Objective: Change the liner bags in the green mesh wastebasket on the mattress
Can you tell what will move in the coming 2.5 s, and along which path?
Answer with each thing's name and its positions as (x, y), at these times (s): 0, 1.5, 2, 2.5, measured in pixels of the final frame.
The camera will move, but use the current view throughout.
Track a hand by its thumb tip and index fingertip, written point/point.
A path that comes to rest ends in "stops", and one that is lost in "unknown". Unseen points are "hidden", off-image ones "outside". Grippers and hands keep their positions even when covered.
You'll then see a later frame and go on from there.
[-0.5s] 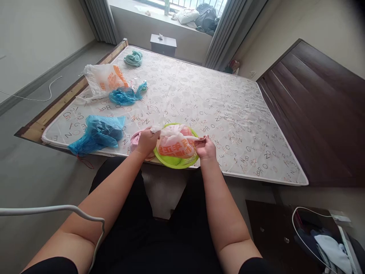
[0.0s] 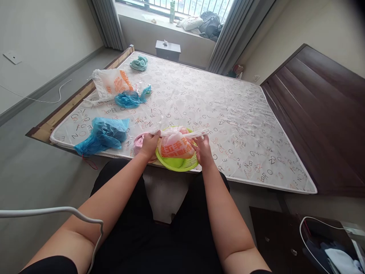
white and orange plastic bag with red contents: (177, 144) (120, 120) stops
pink cloth: (140, 143) (140, 143) (137, 131) (135, 121)
right hand: (199, 136)/(199, 133) (191, 150)/(190, 142) (196, 152)/(200, 144) (193, 152)/(192, 148)

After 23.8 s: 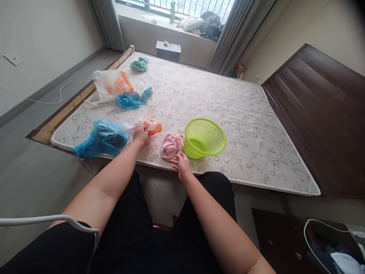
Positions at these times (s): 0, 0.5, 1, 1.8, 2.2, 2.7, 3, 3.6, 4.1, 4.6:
white and orange plastic bag with red contents: (145, 128) (164, 151) (158, 160) (158, 179) (159, 181) stops
left hand: (151, 130)/(149, 129) (151, 158)/(154, 158) (155, 155)/(152, 145) (163, 162)/(163, 163) (166, 171)/(169, 162) (166, 173)/(168, 165) (166, 173)/(170, 164) (167, 173)/(170, 167) stops

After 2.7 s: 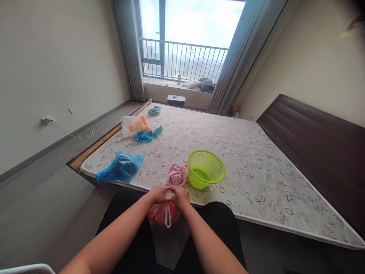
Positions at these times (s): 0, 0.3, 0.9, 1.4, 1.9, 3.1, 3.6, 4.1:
white and orange plastic bag with red contents: (165, 211) (164, 212) (164, 212) (164, 213) (164, 210) (171, 192) stops
left hand: (172, 200)/(175, 193) (173, 201)/(177, 192) (173, 200)/(177, 194) (173, 200)/(176, 195) (172, 201)/(176, 196) (158, 168)/(159, 172) (163, 181)/(162, 183) (176, 189)/(178, 190)
right hand: (172, 197)/(171, 190) (172, 198)/(172, 191) (173, 199)/(172, 193) (172, 199)/(171, 193) (172, 200)/(170, 194) (193, 187)/(196, 190) (195, 190)/(194, 188) (193, 188)/(191, 184)

